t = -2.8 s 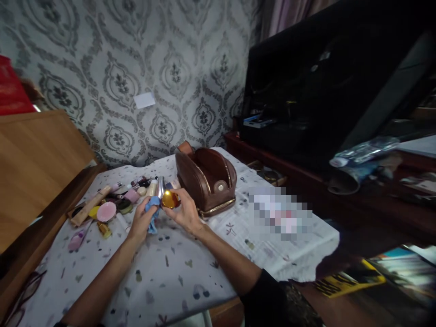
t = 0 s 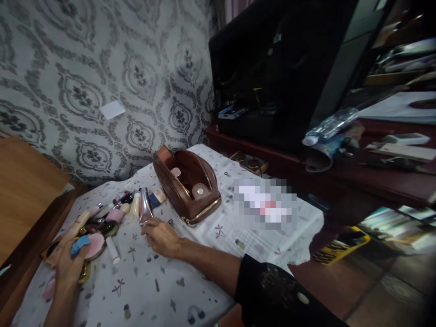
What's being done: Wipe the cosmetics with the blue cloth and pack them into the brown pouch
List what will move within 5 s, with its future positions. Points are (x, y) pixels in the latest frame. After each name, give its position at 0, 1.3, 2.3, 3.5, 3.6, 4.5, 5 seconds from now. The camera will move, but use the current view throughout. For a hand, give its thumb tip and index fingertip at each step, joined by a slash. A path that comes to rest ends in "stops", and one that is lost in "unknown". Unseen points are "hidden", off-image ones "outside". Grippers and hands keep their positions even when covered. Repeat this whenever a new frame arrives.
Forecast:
blue cloth: (80, 244) (106, 234) (139, 233) (125, 252) (126, 250) (127, 240) (135, 233)
flat round pink compact: (94, 245) (116, 236) (143, 241) (140, 242) (141, 241) (143, 236) (144, 224)
left hand: (86, 242)/(80, 243) (118, 239)/(112, 225) (135, 234)/(139, 222) (127, 251)/(130, 246) (128, 249)/(130, 243) (131, 229)/(129, 223) (128, 222)/(138, 215)
right hand: (148, 236)/(140, 237) (148, 235)/(140, 228) (146, 255)/(138, 222) (142, 259)/(139, 230) (142, 260)/(139, 230) (141, 260)/(137, 226) (140, 246)/(142, 213)

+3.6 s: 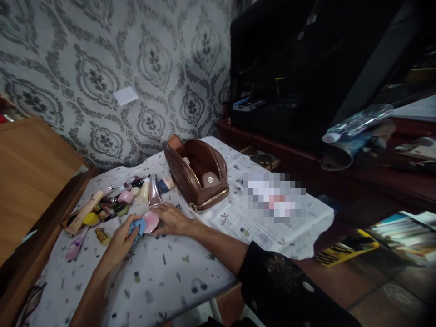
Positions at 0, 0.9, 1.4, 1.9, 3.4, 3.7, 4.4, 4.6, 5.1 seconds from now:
blue cloth: (138, 227) (139, 218) (146, 213) (147, 221) (112, 209) (108, 213) (98, 223) (94, 226) (153, 209)
flat round pink compact: (150, 222) (153, 216) (155, 206) (157, 208) (158, 212) (159, 212) (158, 213) (158, 213) (160, 217)
left hand: (139, 227)/(141, 222) (143, 208)/(140, 204) (141, 202)/(149, 198) (148, 208)/(148, 202) (115, 205)/(116, 209) unknown
right hand: (151, 237)/(149, 212) (151, 237)/(148, 207) (150, 225)/(153, 196) (151, 224)/(153, 198) (154, 221)/(155, 203) (153, 221)/(154, 205) (155, 224)/(154, 205) (155, 224)/(154, 205) (156, 226)/(157, 206)

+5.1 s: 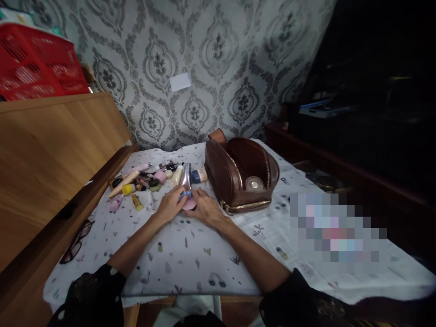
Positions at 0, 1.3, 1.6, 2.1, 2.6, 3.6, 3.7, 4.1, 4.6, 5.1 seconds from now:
blue cloth: (185, 194) (178, 194) (170, 183) hidden hidden (154, 181) (153, 189) (162, 189) (164, 194) (160, 196)
small pink jar: (159, 176) (159, 176) (159, 176) (159, 176) (159, 176) (159, 176) (159, 176) (168, 189) (172, 193) (169, 197)
left hand: (186, 195)/(186, 197) (176, 193)/(182, 190) (168, 183)/(173, 179) (169, 173)/(163, 171) (171, 177)/(168, 176) (158, 173)/(158, 171) (157, 175)/(158, 173) (169, 191)/(168, 185) (170, 197)/(171, 188) (169, 202)/(170, 190)
right hand: (184, 210)/(188, 192) (184, 214)/(186, 191) (182, 213)/(187, 194) (183, 208)/(188, 192) (184, 207)/(187, 191) (187, 201)/(187, 190) (187, 201)/(187, 190) (190, 199)/(187, 191) (195, 192)/(189, 190) (191, 195)/(188, 192)

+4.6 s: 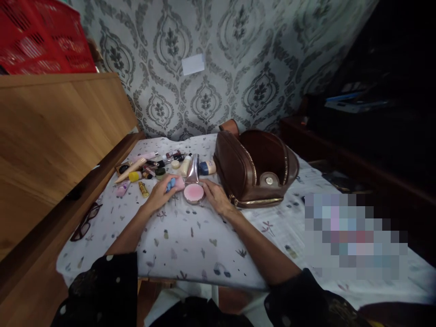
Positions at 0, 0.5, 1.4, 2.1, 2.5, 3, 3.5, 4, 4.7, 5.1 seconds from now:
blue cloth: (171, 183) (167, 186) (167, 191) (174, 183) (178, 184) (174, 182) stops
flat round pink compact: (193, 193) (196, 193) (199, 194) hidden hidden (189, 201) stops
small pink jar: (179, 183) (170, 189) (167, 190) (167, 187) (171, 188) (175, 186) (179, 183) (200, 186) (216, 189) (220, 190)
left hand: (177, 187)/(178, 179) (176, 192)/(177, 180) (178, 194)/(170, 193) (176, 183)/(175, 175) (177, 185)/(180, 176) (172, 181)/(175, 178) (184, 189)/(181, 173) (177, 185)/(176, 179) (183, 186)/(179, 179) (179, 183)/(175, 173)
right hand: (203, 184)/(196, 181) (199, 186)/(196, 184) (198, 187)/(196, 186) (180, 194)/(181, 182) (180, 195)/(182, 183) (179, 203)/(177, 187) (180, 193)/(183, 180) (176, 198)/(183, 174) (175, 197)/(183, 178) (175, 196)/(181, 181)

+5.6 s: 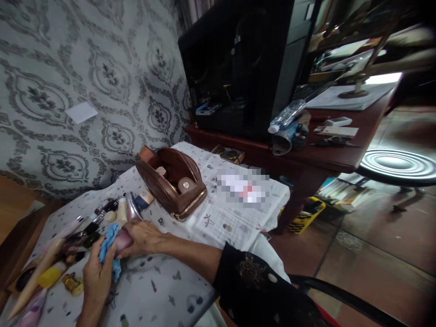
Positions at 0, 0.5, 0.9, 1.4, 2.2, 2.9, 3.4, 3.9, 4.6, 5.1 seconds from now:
blue cloth: (110, 246) (117, 241) (130, 221) (134, 218) (131, 226) (137, 232) (133, 232) (129, 232) (136, 217) (134, 223)
small pink jar: (123, 240) (128, 236) (139, 222) (143, 217) (142, 216) (141, 211) (142, 210) (143, 209) (146, 218) (146, 214)
left hand: (112, 243)/(109, 237) (118, 239)/(117, 232) (131, 221)/(132, 216) (143, 223)/(135, 209) (134, 221)/(132, 220) (138, 221)/(137, 230) (138, 223)/(135, 234) (128, 222)/(130, 231) (143, 221)/(139, 212) (140, 221)/(135, 221)
right hand: (115, 261)/(123, 233) (122, 255)/(126, 226) (131, 238)/(138, 220) (134, 221)/(144, 215) (132, 226)/(141, 209) (132, 223)/(146, 206) (134, 217)/(144, 206) (134, 218)/(143, 205) (140, 229)/(137, 212) (141, 228)/(143, 211)

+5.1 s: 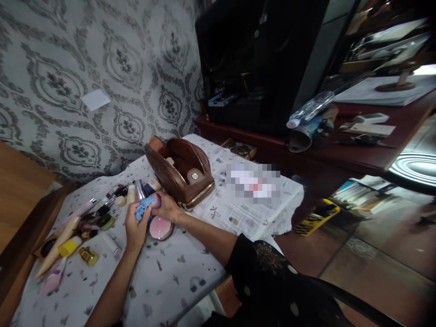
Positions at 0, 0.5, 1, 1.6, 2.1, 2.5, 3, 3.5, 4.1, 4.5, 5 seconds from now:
blue cloth: (143, 208) (136, 202) (136, 206) (140, 201) (141, 200) (139, 200) (138, 202) (138, 202) (141, 204) stops
small pink jar: (154, 201) (146, 202) (146, 204) (150, 201) (148, 203) (147, 205) (146, 205) (144, 204) (147, 205) stops
left hand: (149, 207)/(144, 206) (146, 204)/(138, 195) (138, 205)/(136, 204) (149, 207)/(140, 196) (154, 207)/(139, 194) (147, 206)/(139, 196) (143, 205)/(138, 198) (149, 205)/(140, 196) (141, 205)/(139, 199) stops
right hand: (150, 213)/(151, 198) (145, 209)/(148, 195) (144, 208)/(149, 199) (142, 205)/(147, 199) unknown

